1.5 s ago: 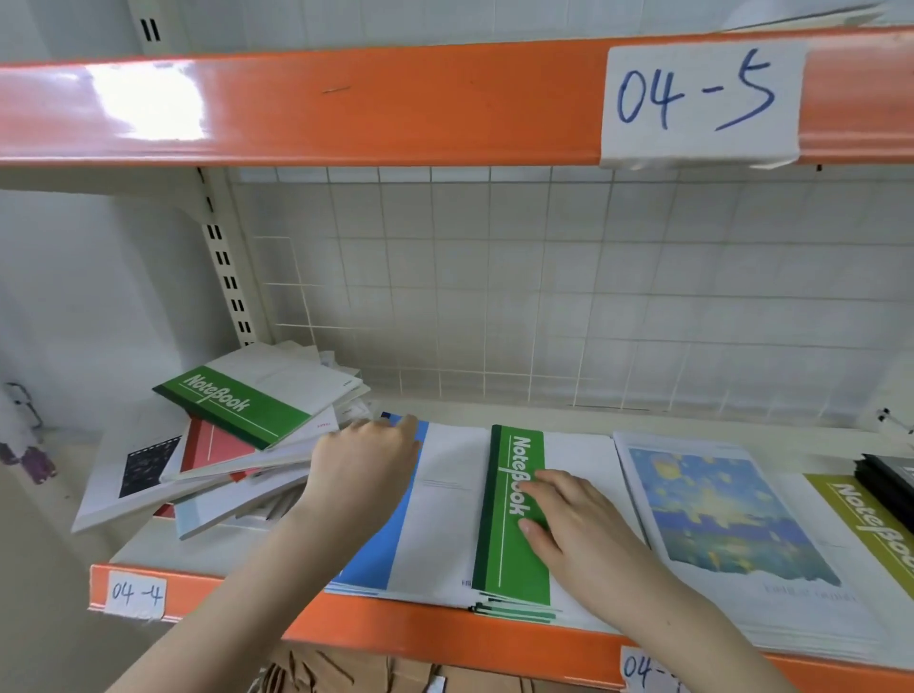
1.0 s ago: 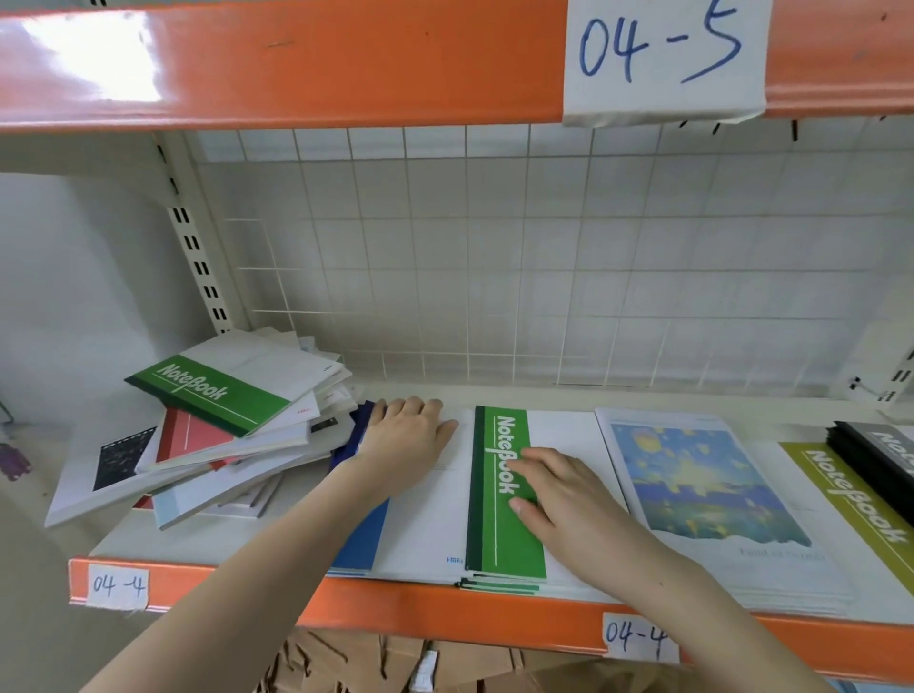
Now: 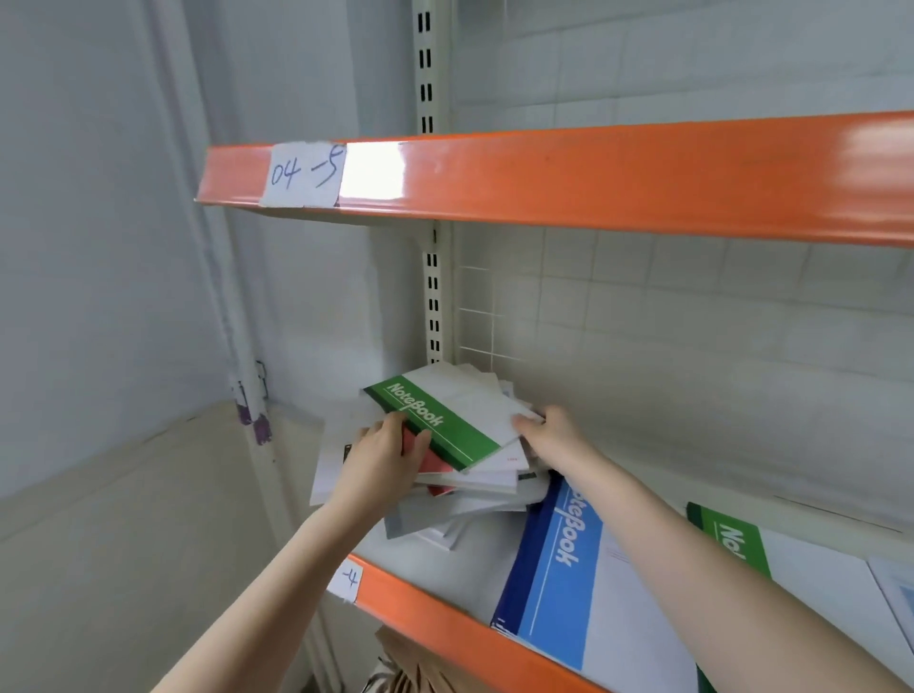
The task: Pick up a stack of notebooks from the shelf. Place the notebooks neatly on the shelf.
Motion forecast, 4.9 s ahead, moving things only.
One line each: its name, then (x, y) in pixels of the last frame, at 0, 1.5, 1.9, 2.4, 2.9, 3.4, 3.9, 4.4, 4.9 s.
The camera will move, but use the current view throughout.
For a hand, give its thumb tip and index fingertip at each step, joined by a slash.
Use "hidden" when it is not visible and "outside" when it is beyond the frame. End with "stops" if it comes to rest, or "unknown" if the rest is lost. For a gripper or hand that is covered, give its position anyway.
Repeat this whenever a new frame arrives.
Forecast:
green and white notebook: (446, 410) (656, 451) (815, 523) (853, 647) (832, 652) (841, 661) outside stops
red and white notebook: (454, 466) (611, 540) (707, 528) (602, 409) (626, 431) (633, 446) (763, 492) outside hidden
red and white notebook: hidden hidden (638, 396) (513, 341) (531, 348) (533, 359) (643, 376) outside outside
red and white notebook: hidden (570, 349) (654, 376) (525, 310) (553, 320) (560, 330) (670, 350) outside outside
lantern picture notebook: hidden hidden (729, 635) (666, 519) (690, 549) (702, 570) (843, 651) outside outside
left hand: (425, 430)/(409, 420) (605, 463)/(599, 449) (695, 484)/(688, 472) (584, 402)/(574, 391) (607, 426)/(596, 405) (610, 441)/(601, 424) (718, 470)/(710, 452) outside outside
right hand: (513, 416)/(514, 428) (837, 460)/(813, 480) outside outside (745, 637)/(731, 567) (753, 646)/(732, 574) outside outside unknown

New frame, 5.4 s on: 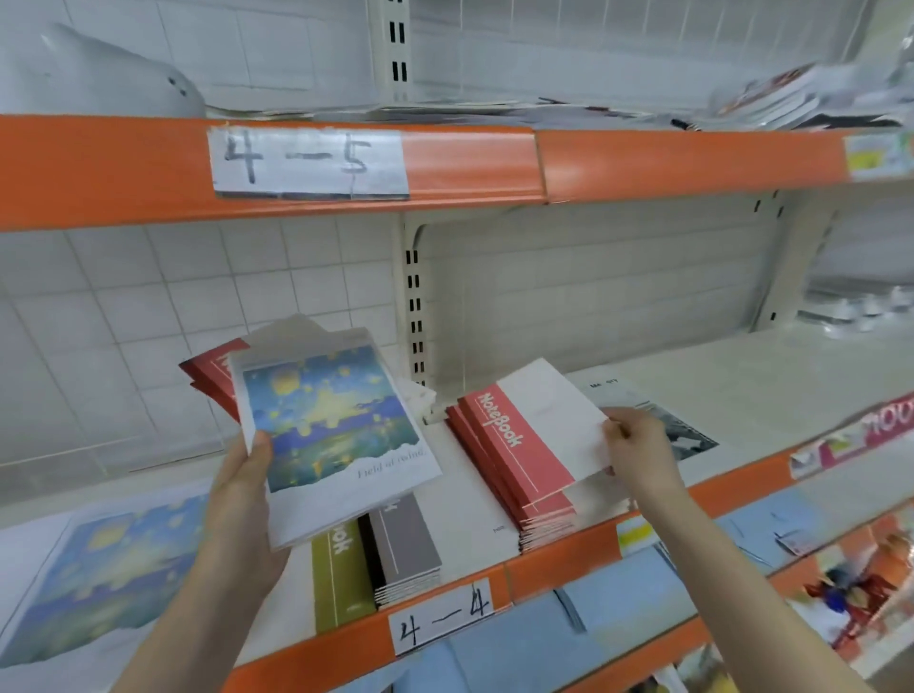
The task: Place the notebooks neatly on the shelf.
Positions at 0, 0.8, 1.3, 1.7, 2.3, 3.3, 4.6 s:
red and white notebook: (540, 426) (530, 452) hidden hidden hidden hidden hidden
red and white notebook: (217, 393) (249, 356) (554, 462) (542, 417) (530, 447) (548, 449) (543, 494)
red and white notebook: (236, 354) (269, 315) (431, 331) (343, 346) (306, 341) (308, 340) (513, 397)
lantern picture notebook: (336, 433) (365, 419) (455, 465) (407, 449) (365, 447) (372, 460) (410, 458)
left hand: (267, 429)/(282, 407) (295, 407)/(315, 382) (393, 441)/(418, 432) (345, 447)/(365, 438) (305, 446)/(326, 444) (304, 464)/(325, 443) (341, 435)/(364, 454)
right hand: (621, 426)/(591, 421) (598, 449)/(593, 448) (541, 421)/(517, 435) (607, 408)/(589, 418) (606, 431)/(592, 429) (478, 484)/(473, 439) (562, 412)/(542, 412)

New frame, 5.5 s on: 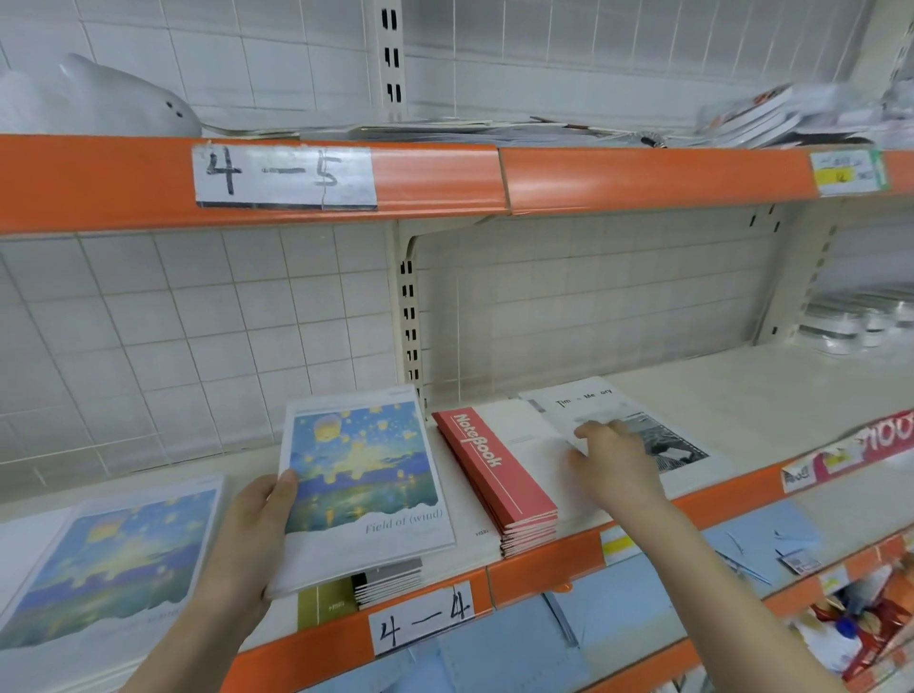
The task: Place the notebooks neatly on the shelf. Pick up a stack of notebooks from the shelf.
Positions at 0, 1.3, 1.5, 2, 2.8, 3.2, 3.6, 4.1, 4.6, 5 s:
lantern picture notebook: (360, 483) (160, 514) (73, 538) (27, 593) outside outside stops
left hand: (295, 468)/(319, 485) (104, 493)/(129, 511) (16, 519)/(45, 543) (18, 589)/(44, 568) outside/(4, 555) outside outside outside outside outside
right hand: (576, 448)/(581, 433) (367, 438)/(360, 423) (234, 478)/(256, 456) (200, 533)/(200, 501) (201, 540)/(167, 524) (10, 537)/outside outside outside outside outside

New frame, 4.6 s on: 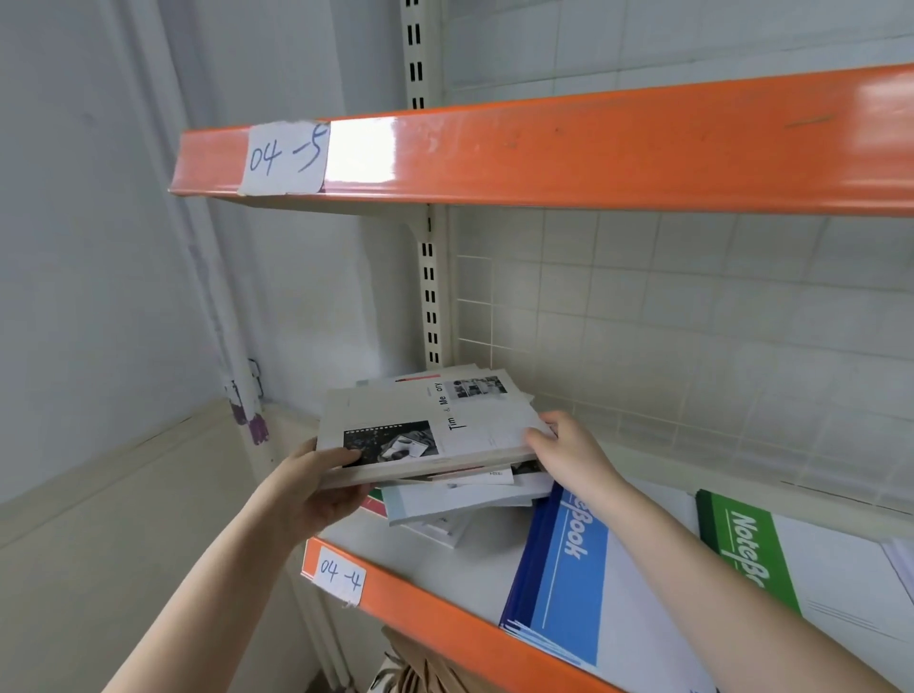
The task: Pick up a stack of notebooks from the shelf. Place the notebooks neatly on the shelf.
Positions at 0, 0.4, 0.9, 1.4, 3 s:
thick white notebook with two photos: (431, 424) (414, 409) (425, 416) (434, 411) outside
pale blue notebook with sea photo: (460, 496) (445, 476) (451, 490) (454, 472) outside
left hand: (362, 460)/(362, 451) (337, 428)/(353, 430) (366, 449)/(391, 450) (360, 452)/(371, 449) outside
right hand: (527, 427)/(531, 416) (517, 410)/(526, 395) (529, 415)/(527, 415) (565, 382)/(530, 408) outside

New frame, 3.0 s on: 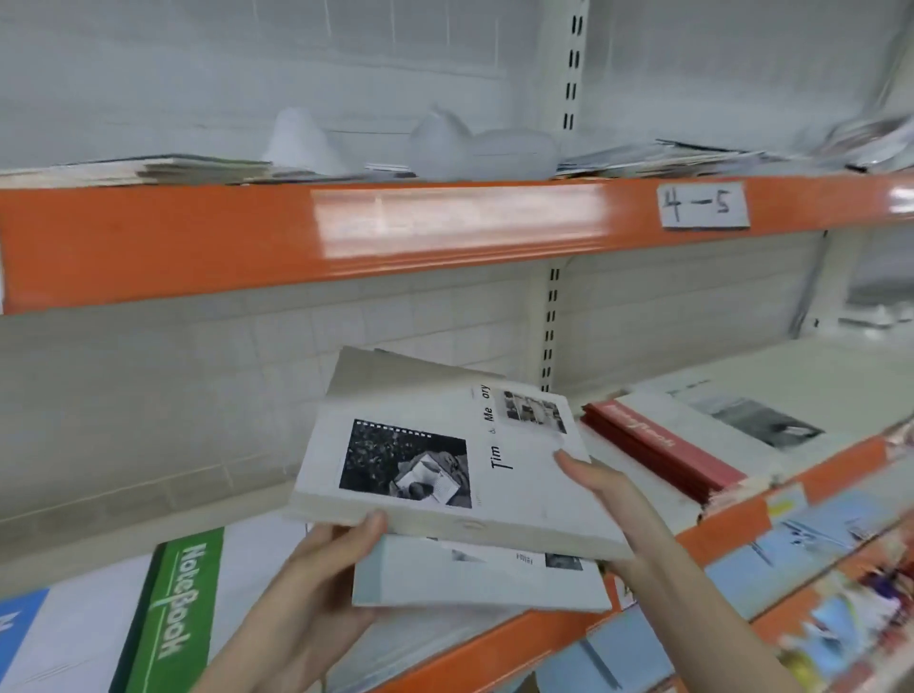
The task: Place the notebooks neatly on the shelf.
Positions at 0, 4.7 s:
thick white notebook with two photos: (454, 450) (771, 390)
pale blue notebook with sea photo: (478, 579) (687, 415)
left hand: (391, 516)/(435, 491) (674, 431)/(656, 437)
right hand: (545, 462)/(519, 453) (833, 412)/(840, 409)

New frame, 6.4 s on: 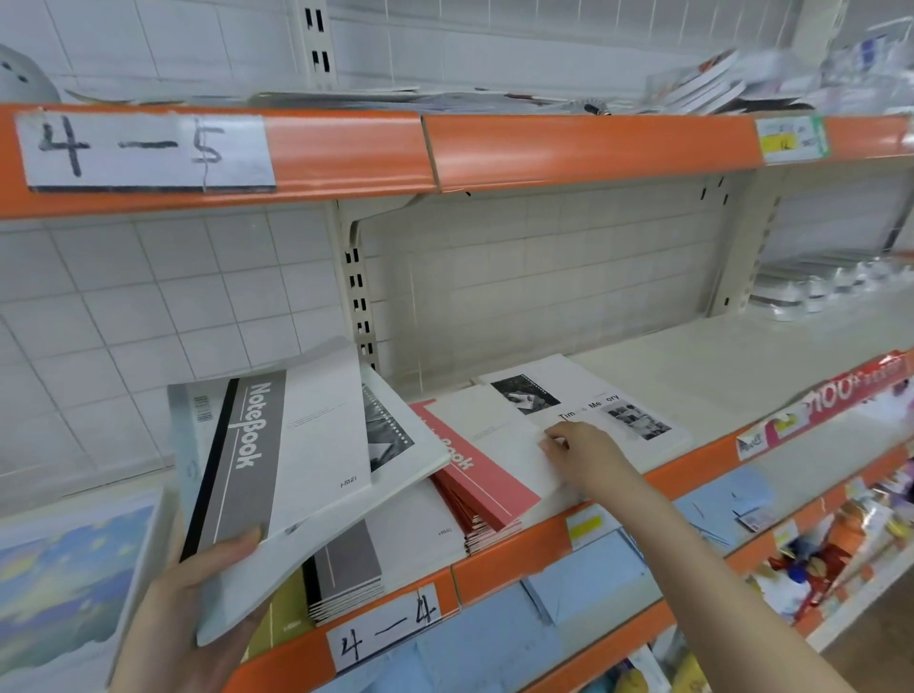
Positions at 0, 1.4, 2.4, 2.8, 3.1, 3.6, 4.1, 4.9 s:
gray and white notebook: hidden (290, 450) (382, 472) (371, 494) (357, 503) (377, 490) stops
pale blue notebook with sea photo: hidden (391, 475) hidden hidden hidden (335, 435) (622, 377) (574, 403)

